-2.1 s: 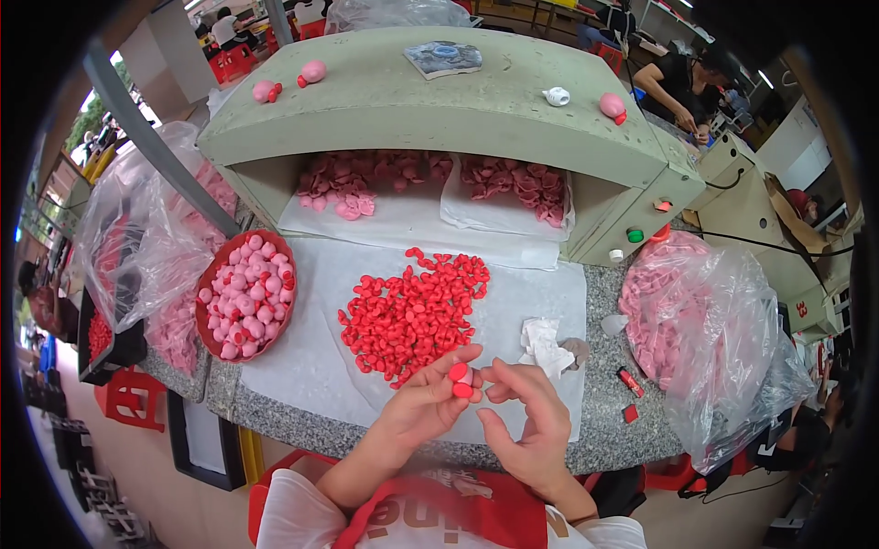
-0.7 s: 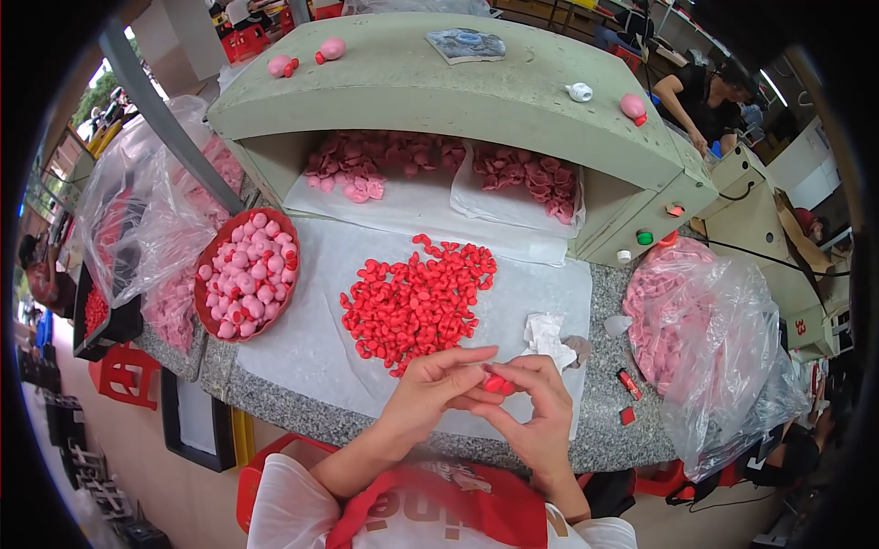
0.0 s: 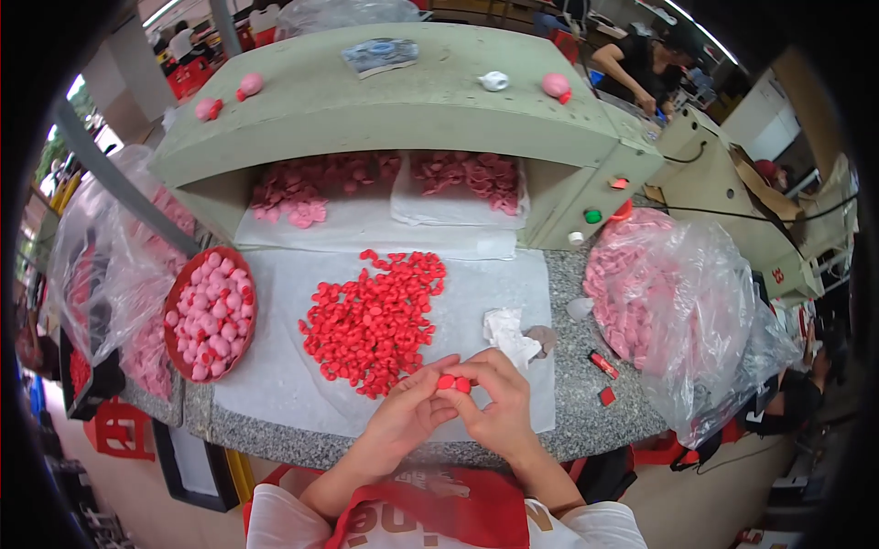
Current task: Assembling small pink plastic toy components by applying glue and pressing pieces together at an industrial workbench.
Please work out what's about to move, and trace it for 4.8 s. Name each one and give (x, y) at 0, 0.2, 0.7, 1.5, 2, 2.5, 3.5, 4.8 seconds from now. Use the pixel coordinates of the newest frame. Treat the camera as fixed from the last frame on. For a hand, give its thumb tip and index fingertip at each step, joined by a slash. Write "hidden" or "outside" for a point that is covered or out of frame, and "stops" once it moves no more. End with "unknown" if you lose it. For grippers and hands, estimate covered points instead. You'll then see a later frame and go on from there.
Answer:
pink toy half with red feet: (453, 383) (447, 370) (445, 375) (434, 374) (438, 372) (446, 386) hidden (509, 358)
translucent glue bottle: (580, 307) (580, 307) (576, 311) (504, 408) (514, 406) (506, 444) (582, 383) (566, 411)
grey rag: (541, 339) (541, 339) (541, 339) (541, 339) (541, 339) (541, 339) (541, 339) (517, 348)
crumpled white tissue: (508, 336) (508, 336) (508, 336) (508, 336) (508, 336) (508, 336) (511, 331) (539, 364)
left hand: (431, 372)/(456, 367) (426, 368)/(451, 355) (416, 370)/(442, 345) (403, 368)/(437, 349) (406, 364)/(440, 349) (412, 380)/(441, 359) (524, 372)/(524, 358) (519, 315)/(524, 320)
right hand: (451, 387)/(456, 371) (503, 373)/(528, 341) (566, 317)/(577, 314) (496, 425)/(506, 384) (511, 417)/(521, 378) (502, 445)/(508, 417) (582, 388)/(584, 375) (556, 423)/(561, 395)

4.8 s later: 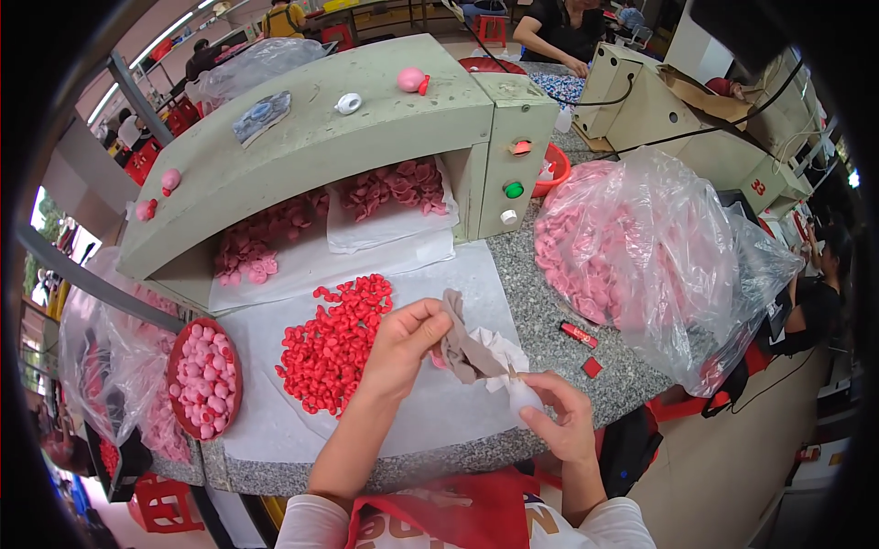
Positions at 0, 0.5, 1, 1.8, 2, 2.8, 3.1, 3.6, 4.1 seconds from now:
pink toy half with red feet: (437, 360) (437, 360) (437, 360) (426, 375) (409, 396) (377, 401) (365, 401) (350, 403) (382, 394)
translucent glue bottle: (523, 399) (524, 406) (533, 406) (509, 399) (501, 400) (488, 399) (468, 418) (475, 401) (478, 377)
grey rag: (464, 346) (491, 379) (543, 301) stops
left hand: (442, 316)/(452, 318) (479, 351)/(486, 351) (463, 302)/(460, 278) (432, 389)/(430, 352) (414, 404)/(416, 364) (370, 397)/(395, 370) (360, 397)/(389, 375) (391, 407)/(396, 373) (407, 403)/(405, 365)
right hand: (524, 412)/(521, 382) (525, 418)/(519, 388) (534, 416)/(527, 384) (515, 405)/(504, 378) (508, 406)/(495, 380) (481, 411)/(485, 376) (458, 434)/(466, 395) (467, 412)/(482, 376) (459, 384)/(460, 359)

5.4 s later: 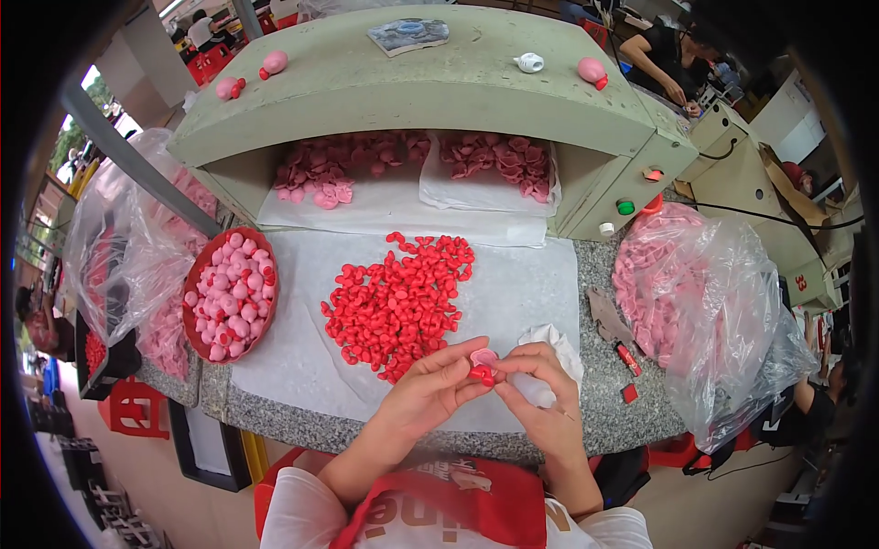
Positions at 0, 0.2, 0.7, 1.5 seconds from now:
translucent glue bottle: (533, 390) (547, 378) (569, 414) (533, 436)
right hand: (502, 384)/(505, 366) (525, 384)/(534, 350) (551, 425)/(566, 390) (514, 430)/(529, 402)

